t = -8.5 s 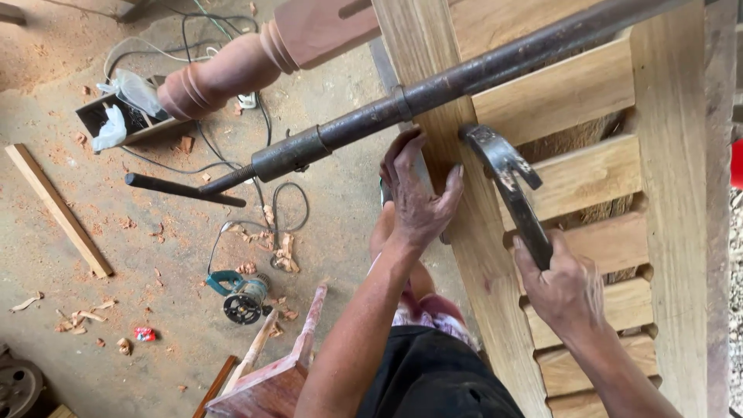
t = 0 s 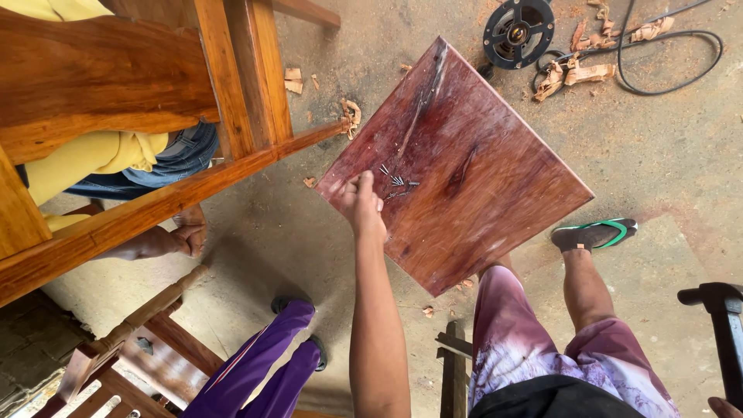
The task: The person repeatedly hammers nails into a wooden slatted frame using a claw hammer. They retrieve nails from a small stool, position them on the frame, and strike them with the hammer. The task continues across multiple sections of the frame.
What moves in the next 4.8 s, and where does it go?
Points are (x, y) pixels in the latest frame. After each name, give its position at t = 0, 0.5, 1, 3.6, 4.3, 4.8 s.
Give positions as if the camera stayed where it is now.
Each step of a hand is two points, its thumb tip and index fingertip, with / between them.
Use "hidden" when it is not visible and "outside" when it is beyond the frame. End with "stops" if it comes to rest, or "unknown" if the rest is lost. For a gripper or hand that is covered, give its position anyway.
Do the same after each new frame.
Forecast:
bunch of small metal nails: (394, 178) (395, 162) hidden hidden hidden hidden
left hand: (364, 172)/(369, 178) (396, 161)/(392, 158) (508, 173)/(505, 177) unknown

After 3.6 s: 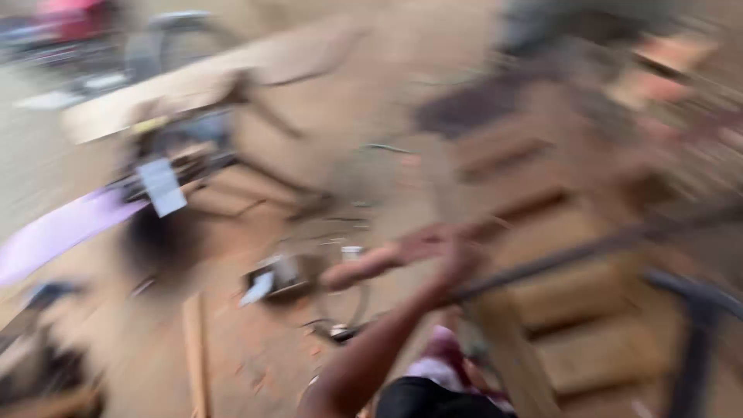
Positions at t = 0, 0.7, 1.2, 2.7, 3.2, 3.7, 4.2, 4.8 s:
black claw hammer: (698, 343) outside (671, 320) (634, 284) (625, 283) (662, 286) (640, 376) outside
left hand: (501, 262)/(518, 237) (575, 194)/(577, 189) (593, 212)/(591, 209) (595, 207)/(594, 204) (591, 207)/(591, 204) (488, 187)/(503, 188) (401, 200)/(404, 216) (397, 218)/(398, 229)
right hand: (600, 374)/(614, 398) outside (656, 362)/(660, 363) (623, 320)/(632, 332) (611, 318)/(623, 335) (621, 339)/(620, 346) (559, 404)/(546, 409) outside

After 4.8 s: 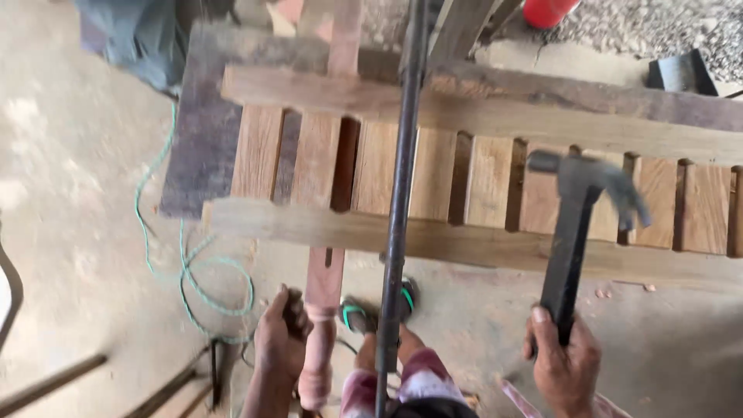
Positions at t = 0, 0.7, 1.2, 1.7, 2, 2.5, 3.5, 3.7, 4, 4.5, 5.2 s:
black claw hammer: (569, 242) (414, 178) (391, 163) (385, 156) (387, 153) (389, 156) (373, 158) (389, 149) (388, 158) (372, 163) (406, 202)
left hand: (280, 285)/(292, 290) (308, 164)/(314, 148) (314, 156)/(308, 138) (313, 153)/(306, 135) (311, 152)/(307, 134) (311, 154)/(307, 137) (313, 155)/(309, 137) (313, 155)/(309, 139) (307, 157)/(309, 133) (308, 155)/(305, 136) (286, 169)/(295, 162)
right hand: (542, 307)/(534, 317) (392, 245)/(397, 255) (367, 213)/(377, 225) (352, 201)/(365, 210) (355, 202)/(365, 212) (350, 201)/(360, 209) (350, 198)/(359, 209) (352, 195)/(358, 206) (357, 198)/(365, 210) (349, 198)/(359, 215) (353, 259)/(360, 267)

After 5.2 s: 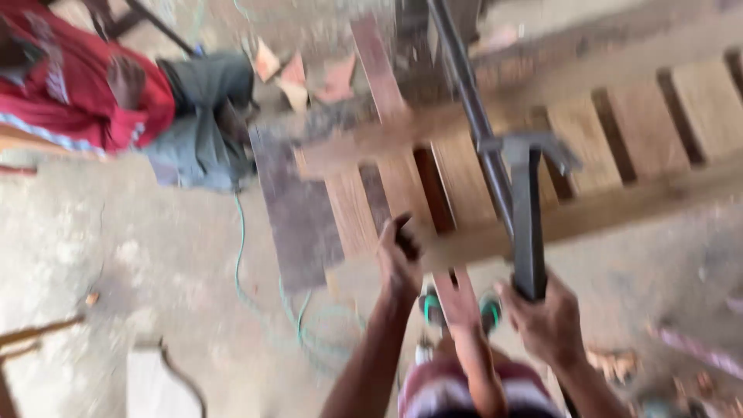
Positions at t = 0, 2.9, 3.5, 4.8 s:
black claw hammer: (527, 209) (594, 319) (575, 353) (507, 299)
left hand: (387, 223)/(390, 213) (510, 380)/(514, 365) (484, 239)/(486, 236) (476, 243)/(479, 234)
right hand: (501, 282)/(509, 287) (522, 392)/(535, 387) (541, 409)/(555, 407) (503, 350)/(515, 351)

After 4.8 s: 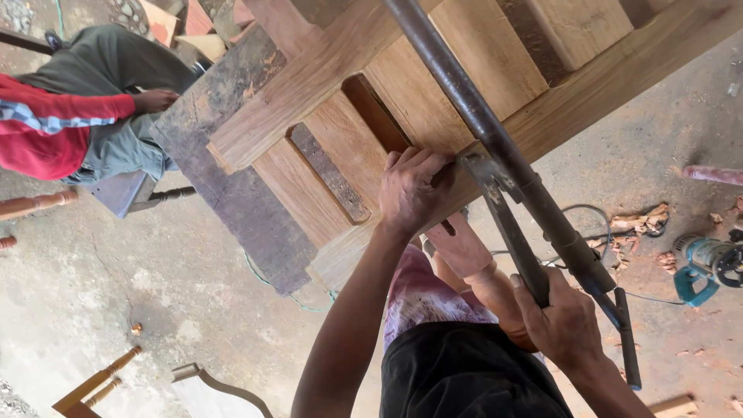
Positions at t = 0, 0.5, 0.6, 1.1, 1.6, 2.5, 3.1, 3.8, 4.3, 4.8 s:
black claw hammer: (509, 223) (513, 222) (519, 220) (528, 218) (557, 238) (509, 223) (538, 232) (554, 248) (590, 228) (526, 230)
left hand: (451, 174)/(451, 162) (450, 176)/(451, 164) (446, 176)/(450, 164) (423, 158)/(424, 148) (423, 160)/(422, 149) (421, 154)/(418, 146) (418, 151)/(414, 143) (425, 199)/(441, 186) (524, 296)/(546, 263) (487, 300)/(517, 255)
right hand: (517, 286)/(531, 280) (519, 288)/(535, 285) (520, 288)/(536, 283) (517, 282)/(531, 278) (522, 293)/(533, 288) (518, 283)/(533, 280) (521, 284)/(536, 281) (541, 315)/(553, 313) (531, 321)/(558, 302) (494, 316)/(519, 301)

